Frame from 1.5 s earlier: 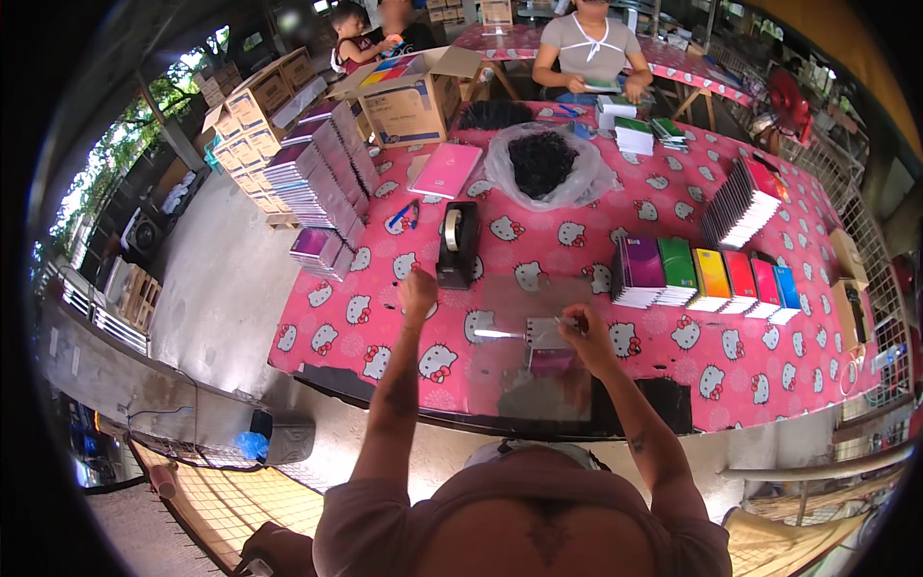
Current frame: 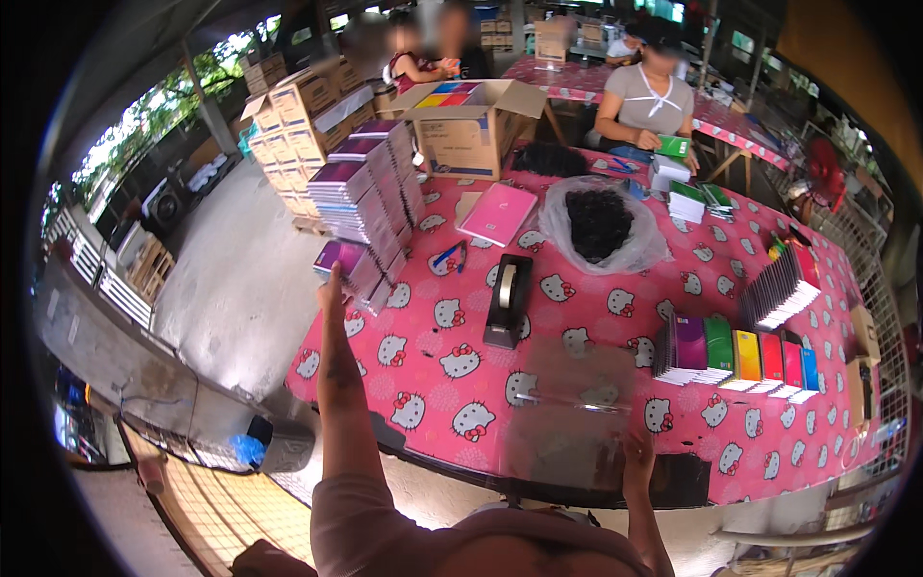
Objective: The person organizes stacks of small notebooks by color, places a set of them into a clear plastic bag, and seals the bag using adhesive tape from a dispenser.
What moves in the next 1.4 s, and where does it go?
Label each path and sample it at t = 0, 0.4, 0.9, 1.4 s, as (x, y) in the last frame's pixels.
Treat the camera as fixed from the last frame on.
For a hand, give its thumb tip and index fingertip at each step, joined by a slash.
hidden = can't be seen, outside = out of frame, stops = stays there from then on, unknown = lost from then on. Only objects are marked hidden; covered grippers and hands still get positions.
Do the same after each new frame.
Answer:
small blue notebook: (809, 368) (809, 368) (809, 368) (779, 441)
small dark pink notebook: (792, 362) (792, 362) (792, 362) (793, 404)
left hand: (331, 260)/(338, 278) (406, 299)/(396, 293) (755, 406)/(762, 388) (776, 423)/(789, 412)
right hand: (625, 440)/(634, 425) (678, 449)/(684, 440) (782, 411)/(803, 388) (766, 454)/(769, 445)

